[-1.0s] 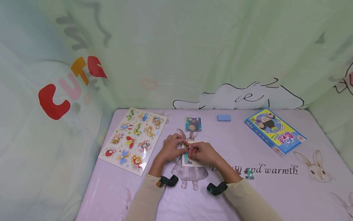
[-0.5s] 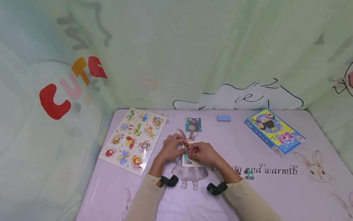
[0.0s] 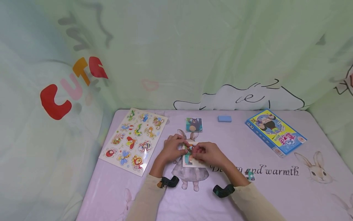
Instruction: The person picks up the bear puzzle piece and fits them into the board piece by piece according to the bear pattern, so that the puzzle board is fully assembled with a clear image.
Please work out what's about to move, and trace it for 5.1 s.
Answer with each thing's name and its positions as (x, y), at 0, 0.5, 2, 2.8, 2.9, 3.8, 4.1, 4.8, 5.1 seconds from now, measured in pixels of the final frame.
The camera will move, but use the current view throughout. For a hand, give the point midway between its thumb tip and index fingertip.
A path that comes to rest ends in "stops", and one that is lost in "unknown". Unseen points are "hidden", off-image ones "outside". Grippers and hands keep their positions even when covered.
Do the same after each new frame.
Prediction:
brown bear puzzle piece: hidden (235, 173) (225, 167) (197, 161) stops
right hand: (202, 154) (221, 155) (230, 165) (207, 158) stops

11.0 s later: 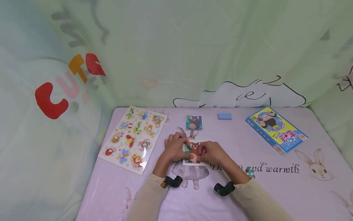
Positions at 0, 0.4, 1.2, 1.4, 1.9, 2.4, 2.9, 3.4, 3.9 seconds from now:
teal green puzzle piece: (250, 173) (250, 173) (250, 173) (250, 173) (250, 173) (250, 173) (251, 173) (220, 159) (203, 156)
right hand: (207, 157) (210, 153) (207, 154) (206, 156) (207, 158) (242, 159) (256, 172) (227, 158) (211, 154)

